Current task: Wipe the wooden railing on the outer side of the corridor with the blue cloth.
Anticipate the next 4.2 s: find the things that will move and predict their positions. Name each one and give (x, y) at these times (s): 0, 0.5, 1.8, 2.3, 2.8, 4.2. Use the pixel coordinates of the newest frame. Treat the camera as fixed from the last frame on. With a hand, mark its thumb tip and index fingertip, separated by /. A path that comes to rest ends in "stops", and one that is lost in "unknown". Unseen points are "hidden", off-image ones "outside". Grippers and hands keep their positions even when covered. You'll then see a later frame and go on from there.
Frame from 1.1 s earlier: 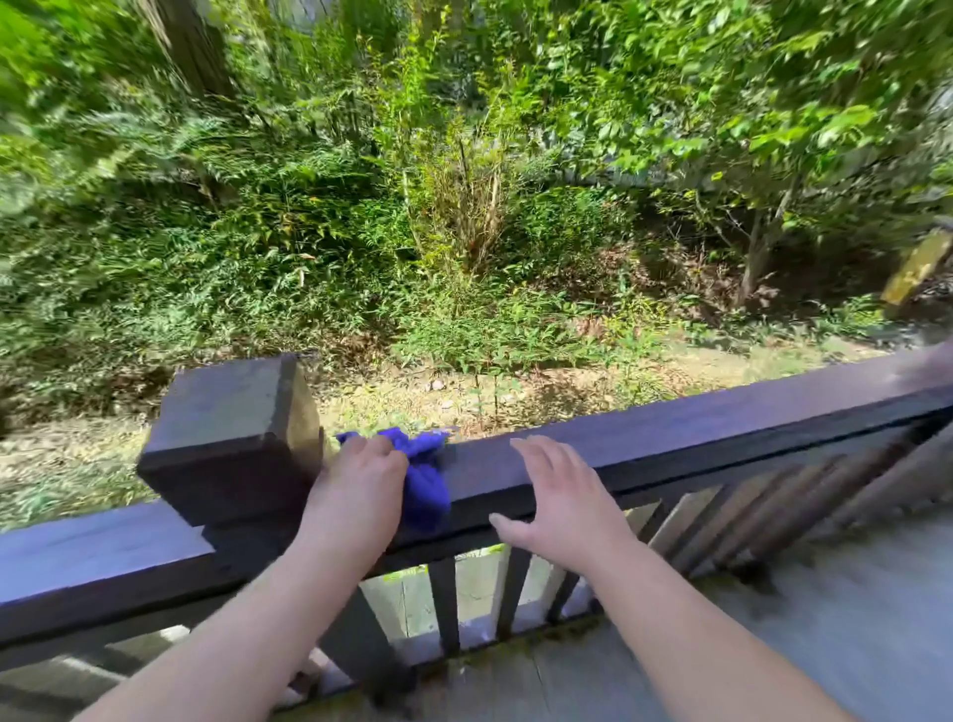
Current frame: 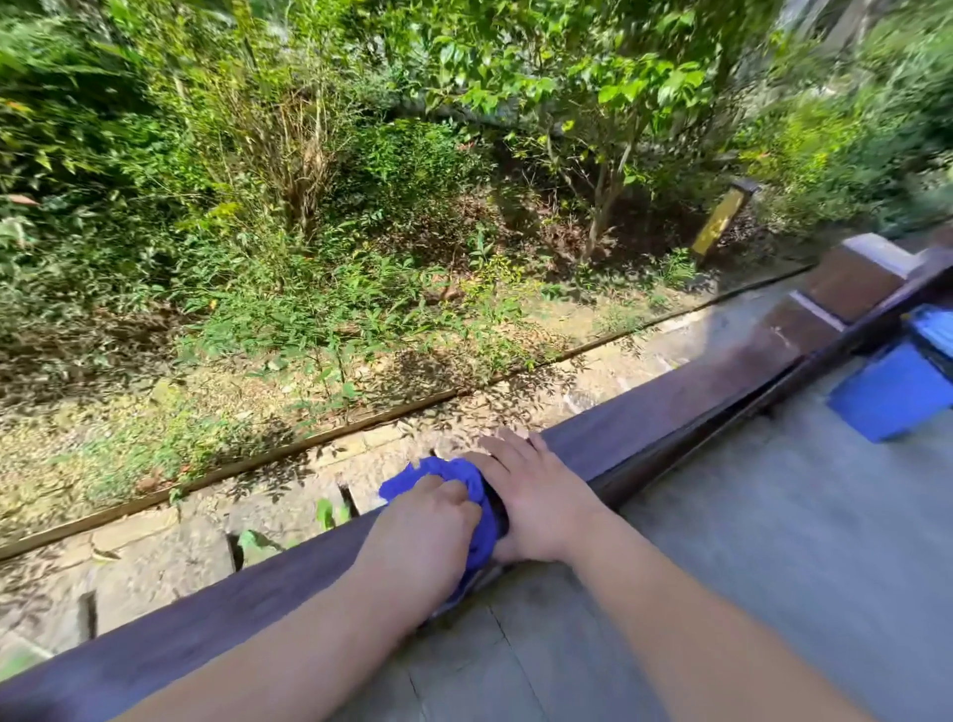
blue cloth: (454, 506) (537, 464) (675, 393) (717, 380) (768, 355) (715, 379)
left hand: (458, 529)/(470, 529) (541, 483)/(551, 481) (683, 426)/(692, 418) (719, 402)/(730, 388) (785, 355)/(780, 350) (712, 361)/(715, 348)
right hand: (478, 550)/(468, 450) (579, 504)/(566, 409) (703, 427)/(672, 367) (753, 395)/(721, 347) (789, 372)/(780, 317) (713, 373)/(687, 353)

